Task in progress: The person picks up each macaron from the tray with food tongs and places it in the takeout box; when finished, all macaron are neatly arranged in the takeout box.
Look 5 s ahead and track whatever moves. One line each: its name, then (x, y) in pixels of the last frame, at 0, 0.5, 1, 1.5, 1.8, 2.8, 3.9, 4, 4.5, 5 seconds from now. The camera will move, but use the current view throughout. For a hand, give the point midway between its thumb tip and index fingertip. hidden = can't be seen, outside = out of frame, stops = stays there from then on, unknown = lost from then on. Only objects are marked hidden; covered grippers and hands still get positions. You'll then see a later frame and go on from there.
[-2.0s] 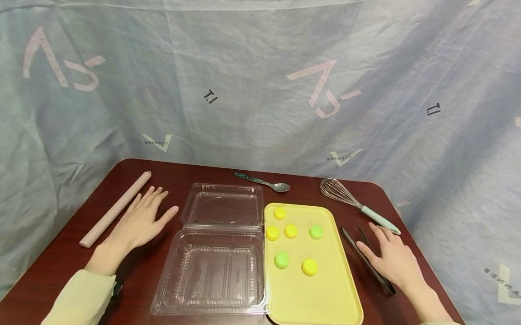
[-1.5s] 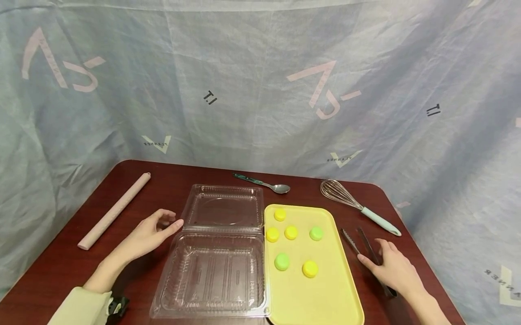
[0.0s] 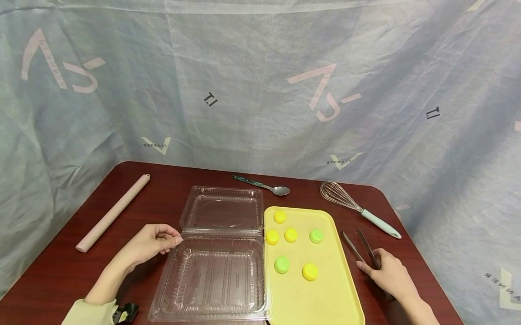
metal food tongs: (368, 258) (368, 258) (373, 253) (375, 245) (368, 238) (343, 240) (338, 244) stops
right hand: (367, 259) (369, 259) (375, 252) (378, 246) (371, 239) (347, 243) (342, 249) stops

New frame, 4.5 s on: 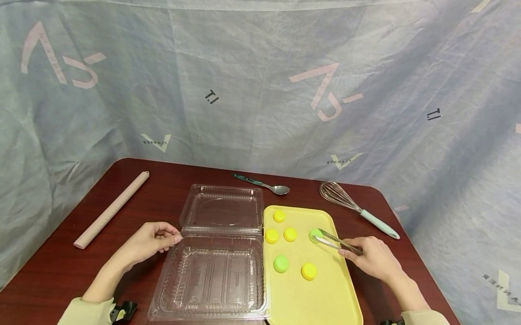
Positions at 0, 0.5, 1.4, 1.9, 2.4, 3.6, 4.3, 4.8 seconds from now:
metal food tongs: (338, 244) (339, 242) (322, 226) (301, 218) (273, 217) (229, 248) (220, 256) (219, 257)
green macaron: (316, 236) (316, 235) (300, 219) (277, 212) (249, 215) (205, 249) (197, 258) (196, 260)
right hand: (342, 247) (343, 246) (328, 231) (306, 222) (280, 223) (238, 250) (229, 257) (227, 258)

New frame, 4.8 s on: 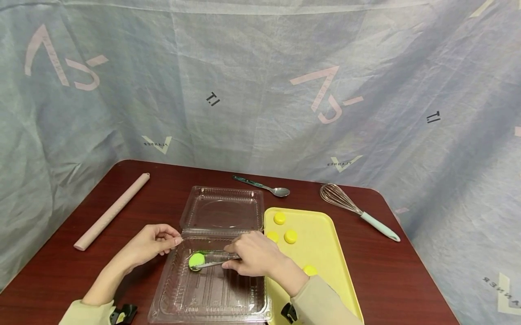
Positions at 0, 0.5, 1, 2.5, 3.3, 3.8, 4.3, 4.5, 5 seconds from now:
metal food tongs: (219, 259) (218, 259) (220, 258) (287, 238) (319, 253) (328, 266) (334, 275) (335, 278) (335, 279)
right hand: (227, 260) (226, 258) (228, 258) (290, 245) (325, 259) (335, 273) (341, 286) (342, 288) (343, 290)

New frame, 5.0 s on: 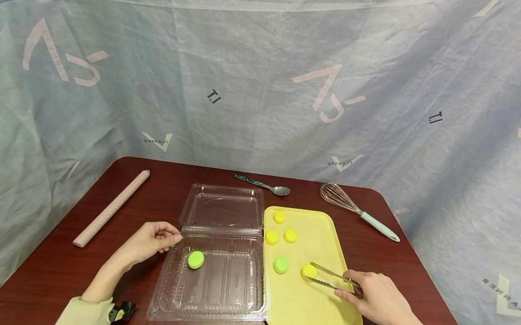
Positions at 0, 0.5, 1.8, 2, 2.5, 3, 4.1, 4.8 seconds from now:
metal food tongs: (335, 279) (335, 279) (335, 272) (333, 269) (326, 259) (316, 252) (276, 255) (251, 264)
yellow macaron: (309, 273) (309, 272) (310, 264) (308, 260) (301, 253) (290, 246) (250, 253) (226, 265)
right hand: (342, 290) (342, 289) (345, 284) (343, 280) (335, 267) (324, 259) (287, 262) (259, 265)

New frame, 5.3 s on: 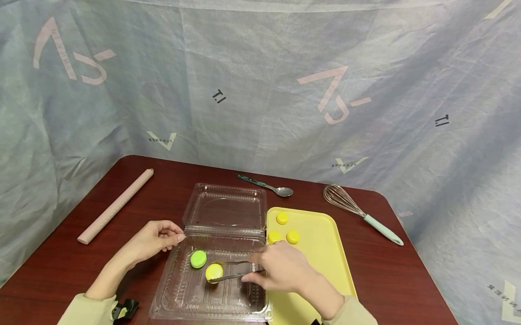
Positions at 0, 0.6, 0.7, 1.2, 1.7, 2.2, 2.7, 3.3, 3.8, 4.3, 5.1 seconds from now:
metal food tongs: (239, 271) (226, 275) (225, 276) (218, 279) (215, 281) (215, 282) (216, 282) (219, 279) (228, 269) (250, 249) (294, 226)
yellow macaron: (214, 273) (202, 280) (200, 282) (194, 286) stops
right hand: (251, 274) (241, 281) (240, 282) (231, 283) (232, 286) (231, 287) (229, 287) (233, 283) (238, 270) (260, 252) (300, 235)

